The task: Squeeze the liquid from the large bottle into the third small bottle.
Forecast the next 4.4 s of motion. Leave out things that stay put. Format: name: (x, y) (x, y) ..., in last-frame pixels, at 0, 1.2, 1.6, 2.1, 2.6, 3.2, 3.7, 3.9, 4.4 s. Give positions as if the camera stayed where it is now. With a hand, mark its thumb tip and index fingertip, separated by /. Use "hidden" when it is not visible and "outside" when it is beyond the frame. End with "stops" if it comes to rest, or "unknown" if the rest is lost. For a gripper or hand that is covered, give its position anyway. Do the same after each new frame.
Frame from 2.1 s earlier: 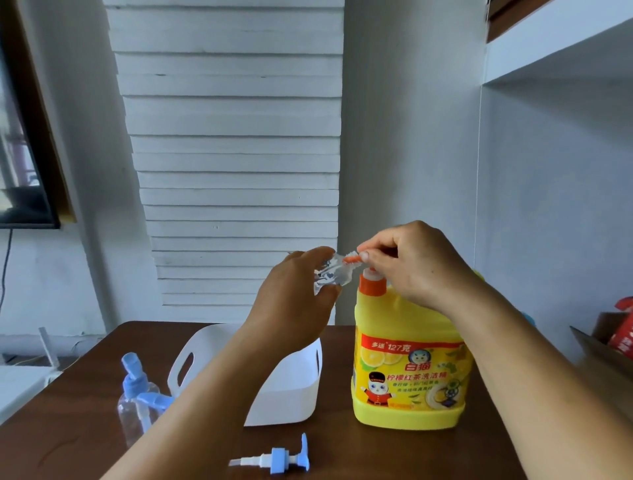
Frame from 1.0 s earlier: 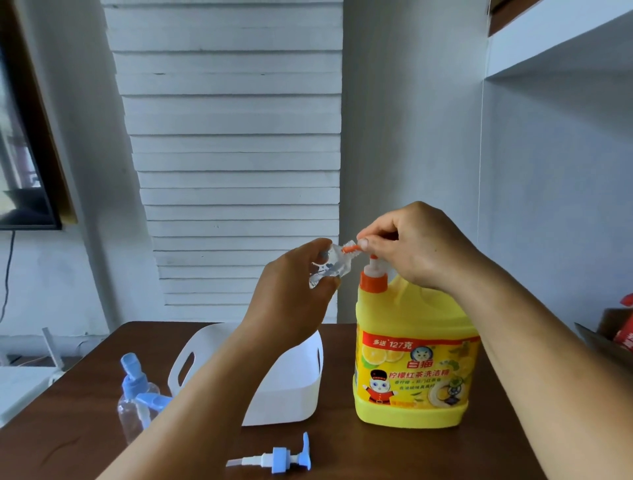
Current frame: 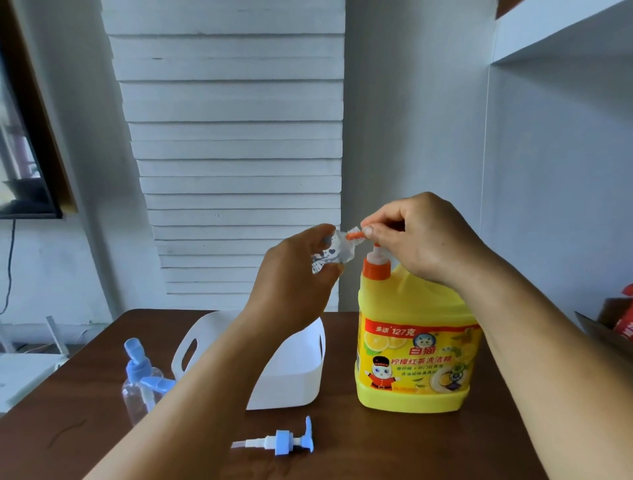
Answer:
right hand: (364, 223)/(358, 228) (363, 224)/(357, 226) (363, 228)/(358, 230) (361, 231)/(358, 237) (363, 222)/(359, 229) (363, 235)/(359, 241) (364, 226)/(359, 233) (364, 231)/(361, 241) (362, 228)/(357, 232)

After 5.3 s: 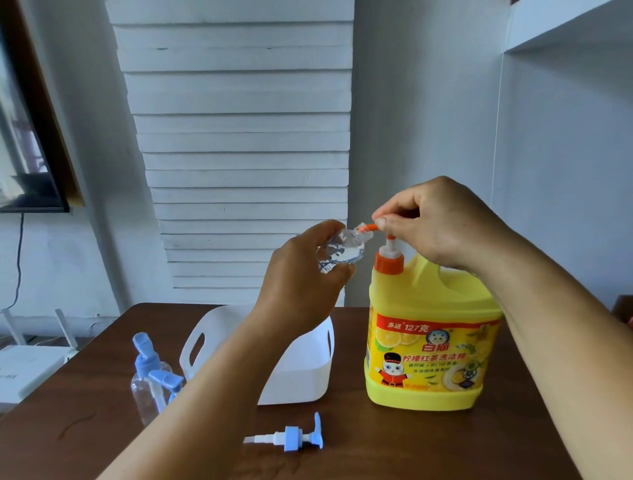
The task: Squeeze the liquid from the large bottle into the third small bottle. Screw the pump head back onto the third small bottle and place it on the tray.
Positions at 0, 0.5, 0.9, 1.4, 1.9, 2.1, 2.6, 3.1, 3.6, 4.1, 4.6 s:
small clear bottle: (340, 249) (340, 255) (340, 258) (340, 257) (341, 254) (341, 259) (341, 257) (344, 255) (335, 258) (263, 306) (239, 365)
left hand: (352, 262)/(351, 228) (353, 266)/(352, 239) (351, 270)/(353, 245) (351, 270)/(354, 246) (353, 267)/(354, 242) (353, 272)/(353, 243) (353, 268)/(354, 244) (360, 268)/(348, 236) (355, 270)/(342, 239) (278, 320)/(268, 287) (250, 379)/(248, 344)
right hand: (375, 215)/(370, 221) (375, 223)/(370, 228) (375, 227)/(370, 233) (376, 227)/(371, 232) (377, 221)/(369, 225) (376, 228)/(370, 230) (376, 223)/(369, 225) (380, 212)/(372, 216) (380, 210)/(365, 207) (280, 313)/(273, 321) (287, 436)/(282, 418)

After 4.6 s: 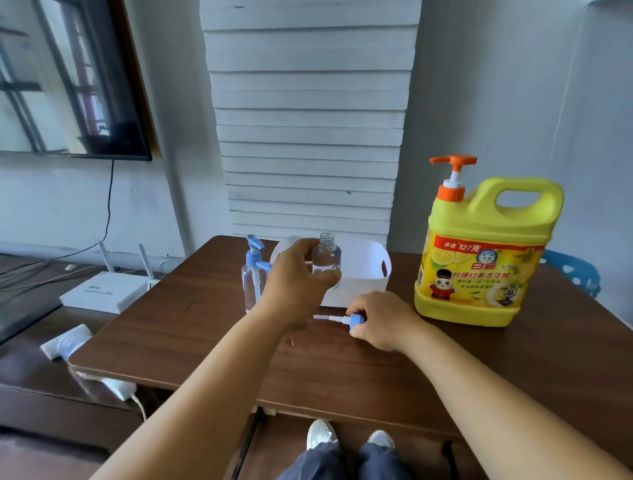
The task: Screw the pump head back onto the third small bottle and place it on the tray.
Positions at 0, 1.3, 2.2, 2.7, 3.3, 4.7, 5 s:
small clear bottle: (326, 260) (351, 275) (376, 248) (380, 250) (380, 257) (362, 288) (339, 314)
blue pump head: (354, 321) (365, 236) (379, 200) (385, 204) (384, 211) (365, 248) (350, 284)
left hand: (336, 270)/(332, 247) (360, 286)/(360, 261) (393, 212)/(382, 201) (384, 203)/(389, 188) (386, 212)/(400, 203) (369, 236)/(366, 231) (298, 246)/(307, 233)
right hand: (353, 325)/(347, 316) (336, 254)/(357, 245) (363, 260)/(367, 230) (365, 259)/(365, 237) (370, 264)/(367, 243) (347, 282)/(350, 261) (334, 308)/(329, 291)

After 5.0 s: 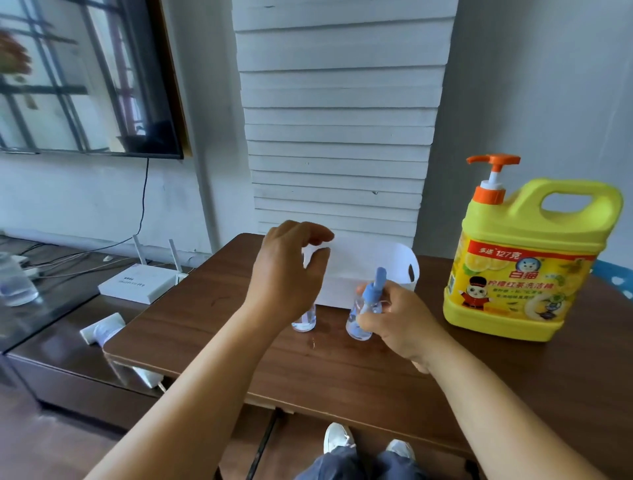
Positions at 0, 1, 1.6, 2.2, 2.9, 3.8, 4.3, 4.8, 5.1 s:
small clear bottle: (363, 319) (349, 327) (349, 327) (349, 327) (349, 327) (349, 327) (349, 310) (362, 254) (355, 257)
blue pump head: (375, 288) (352, 296) (352, 296) (352, 296) (352, 296) (352, 296) (357, 275) (363, 229) (355, 230)
taller clear bottle with blue pump: (280, 275) (280, 281) (305, 203) (322, 243) (319, 242) (314, 233) stops
short clear bottle with blue pump: (304, 317) (297, 304) (329, 219) (340, 246) (337, 248) (331, 237) stops
left hand: (322, 248)/(333, 234) (294, 282)/(282, 258) (313, 206)/(313, 186) (326, 243)/(322, 235) (323, 238)/(320, 227) (328, 262)/(354, 252) (323, 275)/(334, 269) (339, 273)/(343, 274) (337, 273)/(342, 273)
right hand: (357, 313)/(353, 294) (290, 282)/(302, 269) (331, 177)/(320, 177) (351, 229)/(334, 225) (339, 240)/(336, 232) (372, 253)/(359, 241) (339, 299)/(347, 286) (368, 248)/(366, 246) (361, 248)/(362, 241)

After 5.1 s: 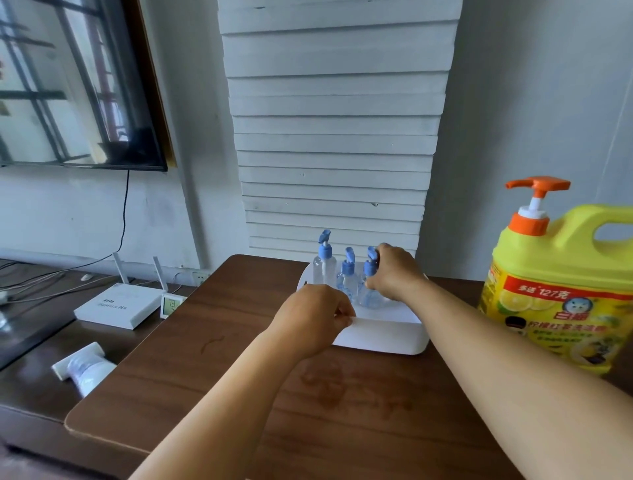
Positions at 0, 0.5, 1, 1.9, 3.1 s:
white plastic tray with handles: (364, 313) (367, 313) (356, 309) (279, 274) (275, 275)
left hand: (349, 311)/(354, 310) (324, 289)/(310, 268) (292, 301)/(303, 305) (222, 263)/(216, 252) (237, 264)/(227, 250)
right hand: (372, 275)/(372, 267) (409, 283)/(412, 257) (415, 305)/(413, 293) (329, 274)/(329, 268) (309, 259)/(314, 243)

